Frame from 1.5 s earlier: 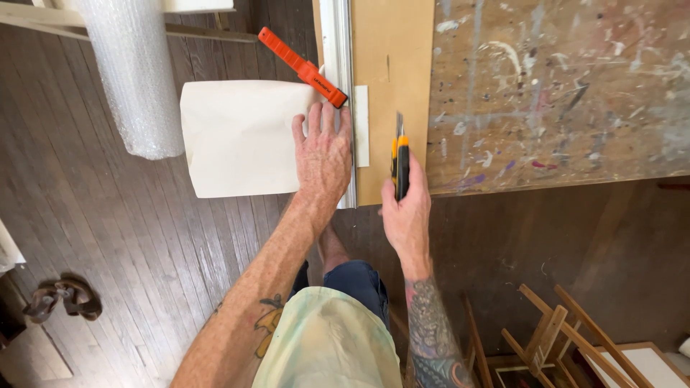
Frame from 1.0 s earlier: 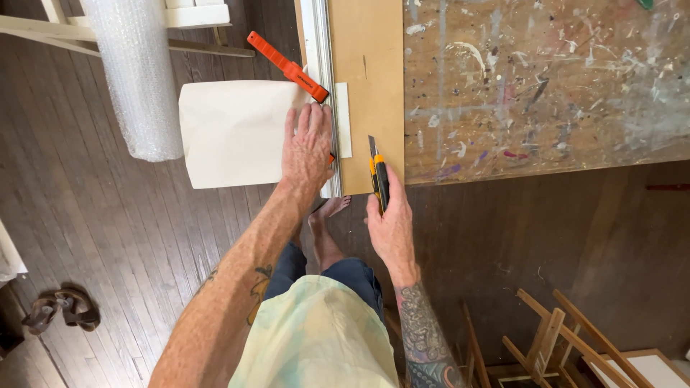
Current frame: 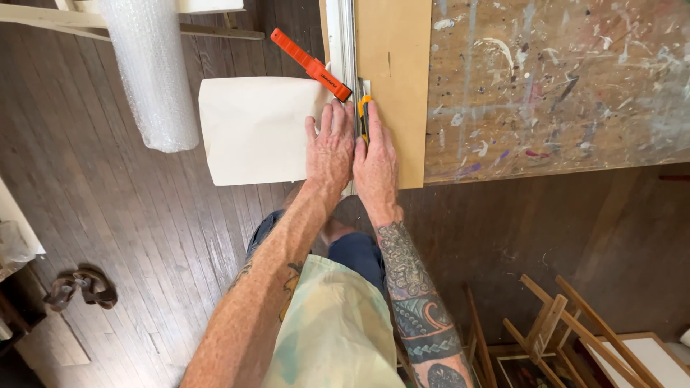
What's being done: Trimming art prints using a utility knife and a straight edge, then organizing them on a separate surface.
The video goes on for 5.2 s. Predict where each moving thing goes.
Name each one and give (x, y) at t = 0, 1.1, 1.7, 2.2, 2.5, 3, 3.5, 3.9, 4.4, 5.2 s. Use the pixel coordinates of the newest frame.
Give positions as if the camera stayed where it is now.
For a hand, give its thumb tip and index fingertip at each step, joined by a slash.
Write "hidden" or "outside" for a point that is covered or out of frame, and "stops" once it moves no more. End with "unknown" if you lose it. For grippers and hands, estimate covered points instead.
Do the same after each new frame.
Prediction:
yellow and black utility knife: (364, 112) (364, 113) (362, 117) (362, 134) (362, 147) (364, 168) (365, 189) (371, 132) (364, 114) (364, 142)
left hand: (349, 146)/(348, 106) (355, 135)/(351, 97) (354, 137)/(351, 97) (351, 155)/(350, 99) (345, 157)/(351, 100) (347, 159)/(350, 101) (343, 162)/(350, 100) (341, 151)/(352, 98) (358, 136)/(354, 97) (348, 155)/(352, 98)
right hand: (358, 137)/(370, 96) (357, 141)/(372, 105) (356, 145)/(371, 110) (359, 165)/(372, 129) (359, 178)/(372, 141) (363, 197)/(372, 163) (365, 219)/(373, 187) (366, 160)/(381, 126) (362, 141)/(373, 105) (362, 171)/(373, 137)

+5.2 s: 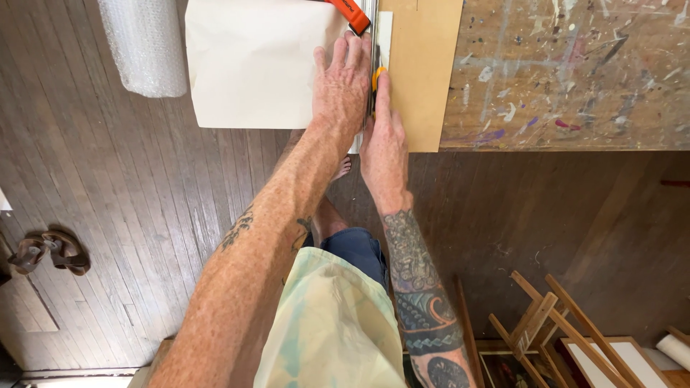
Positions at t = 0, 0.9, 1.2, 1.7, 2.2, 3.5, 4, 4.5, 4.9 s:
yellow and black utility knife: (376, 82) (395, 111) (385, 44) (382, 48) (377, 95) (386, 43) (383, 43) (382, 52) (378, 92)
left hand: (353, 107)/(366, 34) (345, 113)/(367, 36) (356, 90)/(368, 32) (369, 83)/(369, 32) (358, 88)/(366, 36) (360, 84)/(370, 34) (362, 84)/(369, 34) (369, 83)/(370, 33) (356, 92)/(367, 36)
right hand: (371, 120)/(388, 75) (386, 142)/(407, 99) (379, 80)/(398, 29) (376, 86)/(393, 37) (373, 134)/(388, 86) (383, 82)/(398, 26) (379, 81)/(396, 28) (375, 87)/(394, 39) (374, 132)/(389, 84)

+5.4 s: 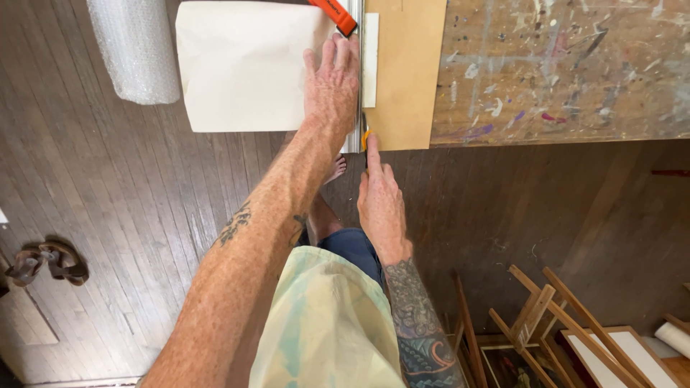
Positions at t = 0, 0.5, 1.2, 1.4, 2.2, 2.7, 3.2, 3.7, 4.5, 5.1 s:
yellow and black utility knife: (365, 140) (374, 46) (370, 51) (368, 80) (388, 83) (370, 45) (369, 57) (369, 125) (372, 47) (372, 44)
left hand: (338, 111)/(353, 38) (349, 92)/(354, 38) (351, 87)/(357, 38) (347, 100)/(355, 38) (344, 110)/(355, 39) (355, 88)/(357, 36) (352, 84)/(356, 37) (343, 109)/(355, 38) (353, 89)/(357, 36) (354, 85)/(358, 35)
right hand: (365, 177)/(374, 135) (370, 84)/(385, 32) (362, 88)/(381, 42) (368, 117)/(376, 70) (379, 119)/(395, 72) (368, 77)/(380, 25) (364, 95)/(380, 47) (369, 163)/(376, 119) (367, 82)/(382, 30) (369, 79)/(383, 27)

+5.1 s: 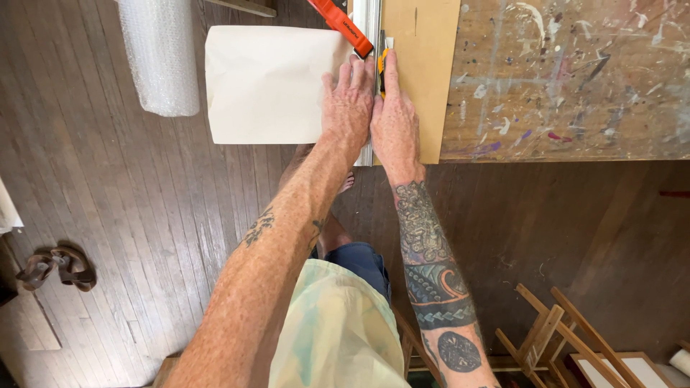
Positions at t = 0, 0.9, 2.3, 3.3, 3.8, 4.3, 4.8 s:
yellow and black utility knife: (383, 65) (381, 84) (383, 61) (379, 139) (395, 90) (383, 61) (382, 73)
left hand: (364, 102)/(369, 56) (360, 102)/(368, 57) (362, 113)/(369, 57) (354, 130)/(369, 58) (353, 133)/(369, 58) (368, 106)/(369, 55) (363, 106)/(370, 56)
right hand: (379, 97)/(393, 50) (381, 120)/(390, 74) (381, 94)/(394, 45) (380, 173)/(388, 130) (390, 120)/(407, 75) (380, 93)/(393, 44) (378, 108)/(390, 64)

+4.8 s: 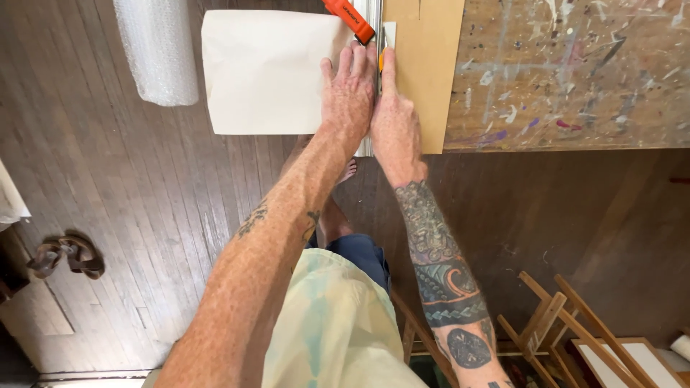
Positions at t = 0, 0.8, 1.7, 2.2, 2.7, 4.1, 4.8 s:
yellow and black utility knife: (382, 64) (380, 149) (378, 48) (380, 53) (379, 109) (383, 51) (382, 93)
left hand: (363, 97)/(370, 44) (351, 124)/(369, 44) (373, 92)/(370, 48) (361, 89)/(370, 43) (367, 133)/(372, 55) (360, 108)/(372, 43) (356, 114)/(371, 45)
right hand: (378, 100)/(390, 54) (377, 185)/(387, 144) (378, 84)/(389, 27) (384, 84)/(390, 37) (385, 144)/(391, 99) (382, 81)/(394, 31) (385, 127)/(392, 81)

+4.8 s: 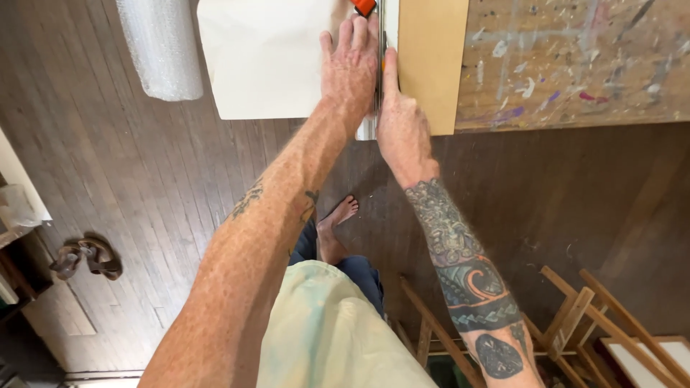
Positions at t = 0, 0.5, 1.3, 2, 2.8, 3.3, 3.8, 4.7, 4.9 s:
yellow and black utility knife: (385, 65) (386, 113) (380, 22) (383, 101) (430, 39) (482, 49) outside hidden hidden
narrow white paper strip: (392, 28) (392, 28) (392, 28) (392, 28) (398, 32) (470, 21) outside hidden hidden
orange spring clamp: hidden (372, 90) (372, 90) (372, 90) (372, 90) (372, 90) (372, 90) (331, 117) (333, 116)
left hand: (359, 94)/(372, 15) (370, 116)/(373, 11) (359, 101)/(371, 15) (368, 118)/(371, 14) (368, 117)/(371, 17) (364, 122)/(368, 23) (384, 99)/(368, 31) (316, 78)/(356, 46) (316, 77)/(356, 45)
right hand: (389, 103)/(395, 50) (398, 161)/(393, 109) (380, 52)/outside (400, 155)/(391, 100) (397, 80)/(444, 53) (448, 67)/(488, 59) outside (291, 120)/(324, 129) (303, 117)/(319, 120)

